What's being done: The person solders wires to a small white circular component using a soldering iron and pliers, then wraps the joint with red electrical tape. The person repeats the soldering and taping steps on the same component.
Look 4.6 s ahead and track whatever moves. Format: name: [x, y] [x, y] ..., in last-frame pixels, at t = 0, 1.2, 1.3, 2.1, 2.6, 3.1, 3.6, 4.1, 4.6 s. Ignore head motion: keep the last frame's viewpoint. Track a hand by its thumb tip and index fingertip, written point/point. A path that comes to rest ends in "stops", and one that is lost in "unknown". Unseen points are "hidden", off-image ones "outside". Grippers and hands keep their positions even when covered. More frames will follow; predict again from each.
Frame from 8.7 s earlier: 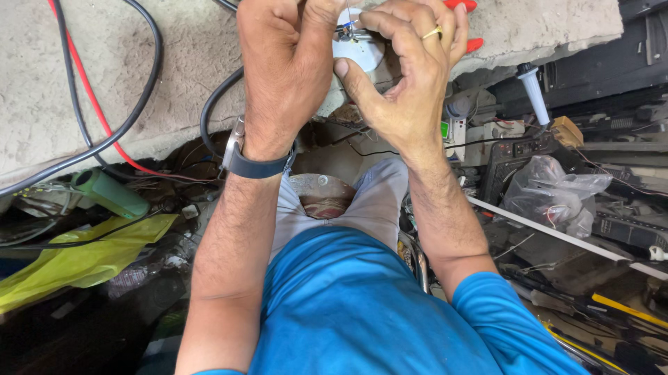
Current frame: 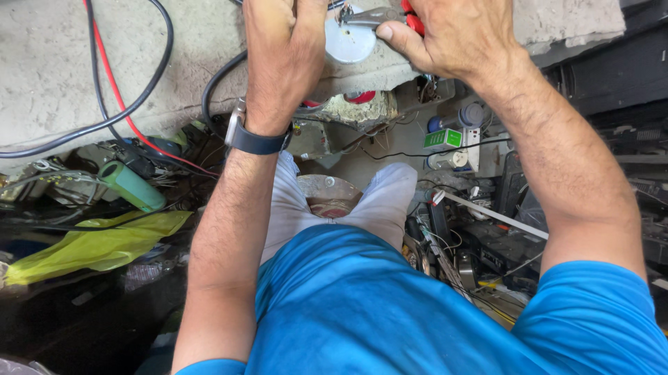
red-handled needle-nose pliers: [397, 17] [390, 36] [387, 33] [387, 23] [382, 18] stops
black cable with small connector: [215, 80] hidden hidden [220, 68] [221, 53] [223, 37] [214, 41] [213, 44] [212, 47]
right hand: [389, 35]/[419, 9] [404, 18]/[416, 24] [399, 17]/[414, 22] [402, 5]/[410, 7] outside outside outside/[402, 5] outside/[398, 4] outside/[401, 8]

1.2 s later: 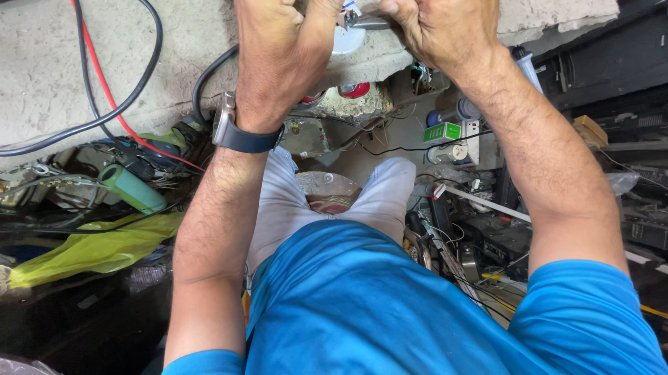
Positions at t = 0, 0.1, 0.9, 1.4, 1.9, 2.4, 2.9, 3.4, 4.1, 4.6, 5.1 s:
red-handled needle-nose pliers: [380, 23] [377, 20] [376, 9] [370, 4] outside [367, 1] [368, 2] [367, 3] [363, 3] [361, 6] [381, 0]
black cable with small connector: hidden hidden [207, 57] [208, 42] [210, 27] [201, 32] [200, 34] [200, 37] [204, 42] [202, 47] [195, 56]
right hand: [393, 4]/[406, 10] [388, 3]/[403, 8] outside outside outside outside outside outside outside outside outside

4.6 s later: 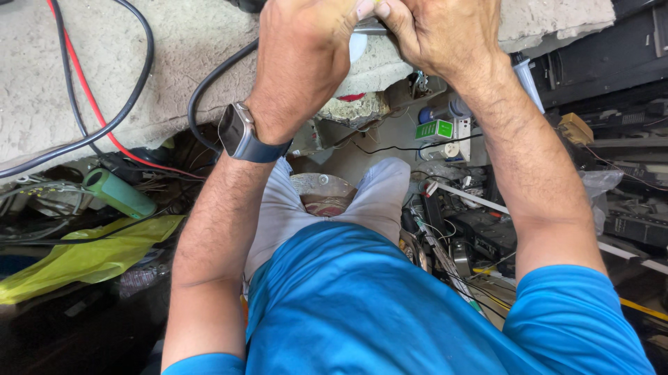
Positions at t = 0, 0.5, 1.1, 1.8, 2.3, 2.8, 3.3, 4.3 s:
red-handled needle-nose pliers: [376, 27] [400, 25] stops
left hand: [356, 5]/[354, 12] [330, 3]/[324, 13] outside/[316, 20] outside/[330, 20] outside/[316, 19] [316, 2]/[313, 21] outside/[310, 22] outside/[313, 23]
right hand: [385, 10]/[395, 7] outside/[427, 7] [353, 37]/[346, 17] [353, 33]/[348, 15] [409, 38]/[423, 10] [430, 41]/[441, 11] [571, 86]/[521, 87] [537, 70]/[509, 68]

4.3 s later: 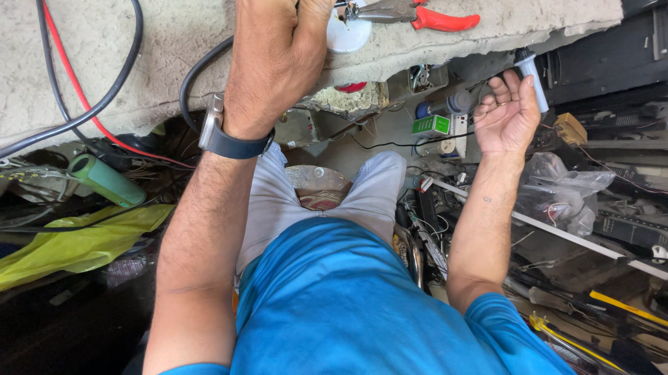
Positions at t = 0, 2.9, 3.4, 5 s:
red-handled needle-nose pliers: [411, 15] [451, 37] [408, 88] [412, 70]
left hand: outside/[313, 9] [338, 32]/[321, 15] [336, 30]/[314, 26] [327, 29]/[335, 14]
right hand: [537, 69]/[509, 66] [435, 73]/[479, 22] [418, 133]/[439, 81] [427, 104]/[442, 67]

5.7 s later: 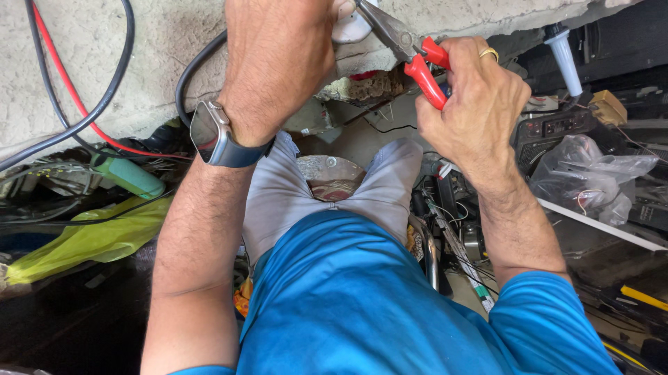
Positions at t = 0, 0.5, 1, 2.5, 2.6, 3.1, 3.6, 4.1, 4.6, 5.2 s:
red-handled needle-nose pliers: [415, 54] [413, 58] [440, 59] [437, 42] [435, 46] [450, 50] [444, 50] [457, 47] [540, 58] [394, 61]
black cable with small connector: [192, 67] [197, 62] [196, 66] [182, 62] [185, 67] [190, 71] [183, 75] [183, 72] [193, 105] [204, 143]
left hand: [320, 15]/[325, 6] [323, 24]/[328, 16] [327, 19]/[330, 13] [326, 10]/outside [323, 15]/outside [339, 26]/[343, 15] [324, 26]/[335, 12] [334, 27]/[341, 11] unknown
right hand: [436, 94]/[446, 55] [433, 89]/[440, 58] [449, 106]/[467, 56] [451, 66]/[465, 33] [446, 75]/[466, 37] [518, 98]/[519, 64] [519, 97]/[524, 73] [542, 96]/[549, 57] [562, 106]/[580, 74] [428, 81]/[446, 53]

